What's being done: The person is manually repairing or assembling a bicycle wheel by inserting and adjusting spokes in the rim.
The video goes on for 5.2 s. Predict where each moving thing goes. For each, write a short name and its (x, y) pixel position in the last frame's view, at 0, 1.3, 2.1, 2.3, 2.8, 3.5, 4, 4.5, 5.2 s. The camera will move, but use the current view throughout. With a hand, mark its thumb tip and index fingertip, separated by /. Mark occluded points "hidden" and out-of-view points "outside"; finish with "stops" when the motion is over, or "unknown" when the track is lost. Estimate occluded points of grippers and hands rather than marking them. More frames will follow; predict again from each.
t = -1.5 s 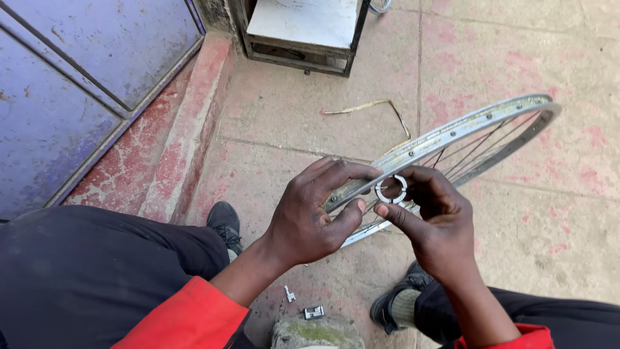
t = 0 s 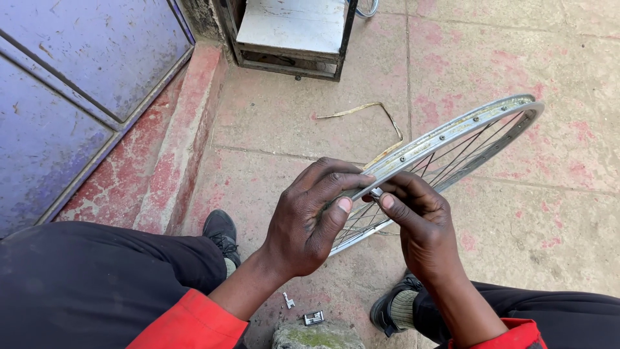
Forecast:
silver spoked bicycle wheel: (417, 170) (420, 165) (418, 159) (420, 159) (424, 163) (416, 163) (426, 167) (429, 162) (430, 162)
round metal spoke wrench: (376, 195) (378, 191) (375, 197) (384, 205) (383, 196) (377, 189) (384, 195) (381, 196) (380, 200)
left hand: (347, 198)/(374, 180) (353, 193)/(372, 176) (360, 191)/(378, 171) (363, 191)/(381, 169) (362, 195)/(379, 173) (357, 188)/(373, 169) (362, 196)/(381, 174) stops
right hand: (383, 201)/(375, 180) (384, 194)/(368, 207) (370, 207)/(384, 179) (365, 201)/(392, 188) (396, 180)/(383, 198) (384, 194)/(365, 201) (396, 189)/(383, 214) (388, 183)/(392, 185) (373, 210)/(375, 184)

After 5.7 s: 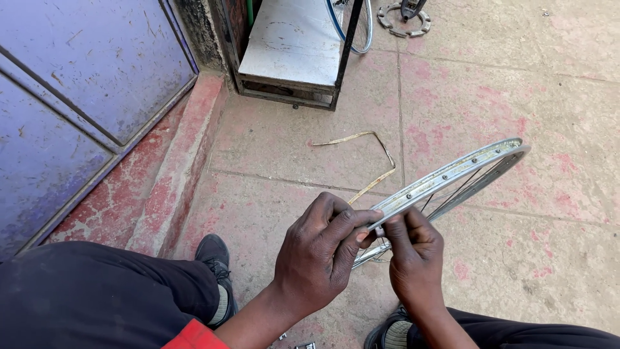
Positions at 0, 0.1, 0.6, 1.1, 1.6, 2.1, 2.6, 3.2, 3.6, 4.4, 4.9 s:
silver spoked bicycle wheel: (421, 199) (423, 199) (412, 196) (419, 199) (417, 196) (415, 195) (408, 196) (399, 203) (410, 202) (415, 207) (411, 203)
round metal spoke wrench: (380, 231) (380, 227) (372, 220) (379, 225) (376, 227) (374, 226) (373, 221) (402, 210) (378, 224) (381, 222) hidden
left hand: (362, 230)/(377, 212) (360, 229)/(374, 211) (351, 219)/(356, 192) (359, 224)/(366, 204) (360, 225)/(367, 204) (358, 223)/(365, 200) (355, 221)/(362, 199) (349, 214)/(357, 194) (374, 245)/(368, 197) (375, 232)/(375, 211) (372, 234)/(374, 214)
right hand: (389, 213)/(378, 225) (395, 216)/(366, 241) (381, 221)/(356, 238) (388, 219)/(367, 242) (386, 213)/(374, 218) (381, 228)/(370, 209) (375, 225)/(363, 238) (409, 208)/(403, 206) (380, 215)/(380, 230) (387, 219)/(363, 226) (380, 220)/(361, 197)

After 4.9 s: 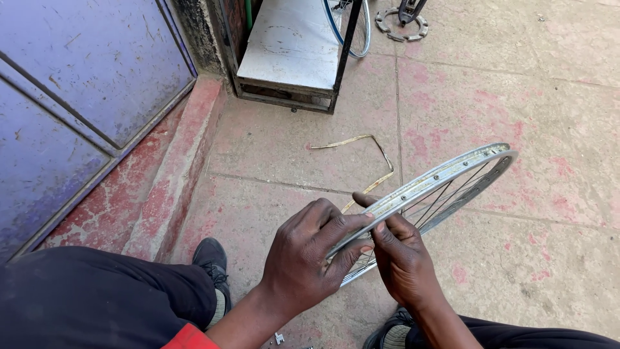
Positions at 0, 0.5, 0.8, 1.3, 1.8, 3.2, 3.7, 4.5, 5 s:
silver spoked bicycle wheel: (407, 208) (403, 211) (412, 207) (401, 210) (401, 210) (389, 212) (394, 215) (398, 218) (392, 209)
round metal spoke wrench: hidden hidden hidden (372, 226) hidden (370, 222) (375, 226) (376, 232) (378, 238)
left hand: (369, 240)/(371, 220) (365, 233)/(368, 208) (372, 241)/(379, 215) (363, 235)/(366, 210) (363, 234)/(367, 213) (362, 238)/(360, 202) (367, 246)/(364, 207) (369, 250)/(370, 211) (363, 235)/(361, 203)
right hand: (376, 224)/(358, 201) (360, 234)/(359, 217) (382, 218)/(382, 216) (376, 221)/(358, 197) (371, 221)/(356, 196) (370, 230)/(363, 218) (380, 223)/(359, 222) (386, 221)/(372, 220) (360, 231)/(369, 214)

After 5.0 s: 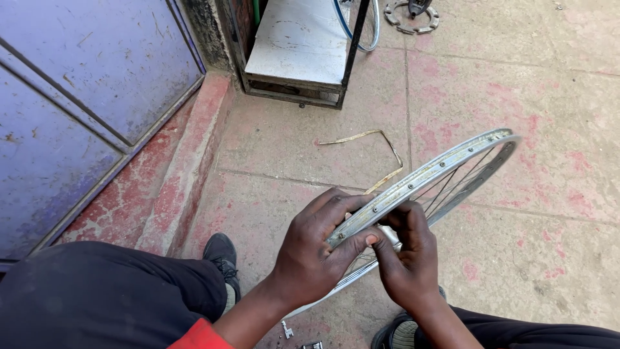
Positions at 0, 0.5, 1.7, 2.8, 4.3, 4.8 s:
silver spoked bicycle wheel: (405, 206) (395, 213) (365, 222) (406, 205) (405, 292) (420, 287)
round metal spoke wrench: (389, 235) (375, 229) (401, 203) (382, 218) (357, 284) (368, 274)
left hand: (375, 232)/(373, 199) (367, 238)/(373, 206) (350, 222)/(351, 188) (382, 223)/(377, 192) (346, 289)/(356, 256) (353, 291)/(363, 272)
right hand: (372, 227)/(380, 210) (377, 236)/(365, 233) (403, 212)/(397, 206) (382, 224)/(370, 203) (352, 300)/(362, 266) (382, 259)/(368, 269)

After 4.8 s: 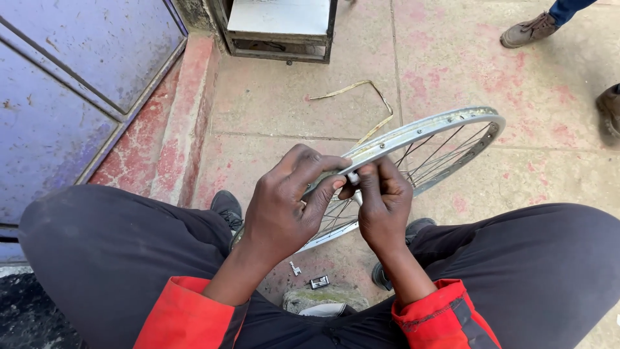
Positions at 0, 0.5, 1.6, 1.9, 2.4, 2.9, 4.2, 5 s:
silver spoked bicycle wheel: (392, 167) (379, 162) (374, 166) stops
round metal spoke wrench: (354, 178) (339, 173) (338, 176) (339, 172) (337, 176) (341, 168) stops
left hand: (337, 179)/(345, 163) (326, 168)/(333, 153) (324, 172)/(336, 156) (325, 171)/(334, 151) (322, 173)/(334, 157) (320, 170)/(332, 152) stops
right hand: (364, 163)/(353, 175) (333, 182)/(345, 160) (324, 186)/(355, 159) (348, 167)/(349, 162) (328, 185)/(352, 158) (353, 158)/(337, 173) (320, 185)/(345, 156) (335, 175)/(336, 165)

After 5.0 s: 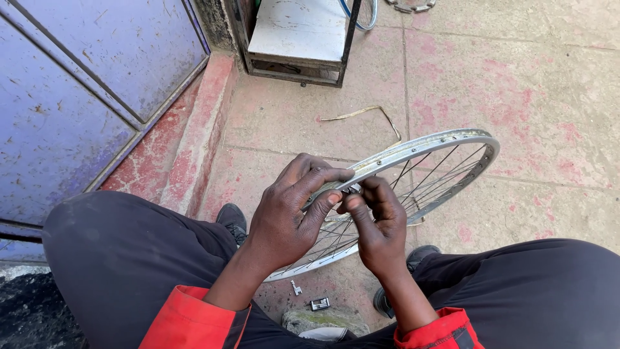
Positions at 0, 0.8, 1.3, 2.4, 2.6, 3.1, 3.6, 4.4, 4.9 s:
silver spoked bicycle wheel: (387, 192) (387, 192) (381, 191) (388, 181) (392, 182) (391, 183) (390, 185) (393, 182) (404, 180)
round metal spoke wrench: (352, 191) (355, 193) (356, 183) (361, 187) (360, 188) (356, 198) (359, 198) (365, 197) (379, 191)
left hand: (335, 193)/(349, 174) (336, 194)/(350, 176) (334, 193)/(348, 172) (344, 192)/(351, 176) (345, 195)/(349, 179) (349, 205)/(353, 173) (348, 211)/(355, 175) (360, 201)/(361, 170) (369, 202)/(375, 166)
right hand: (351, 197)/(352, 188) (365, 187)/(351, 193) (358, 190)/(348, 188) (364, 191)/(351, 177) (362, 190)/(350, 190) (354, 202)/(354, 164) (370, 188)/(358, 188) (357, 197)/(354, 178) (386, 194)/(378, 198)

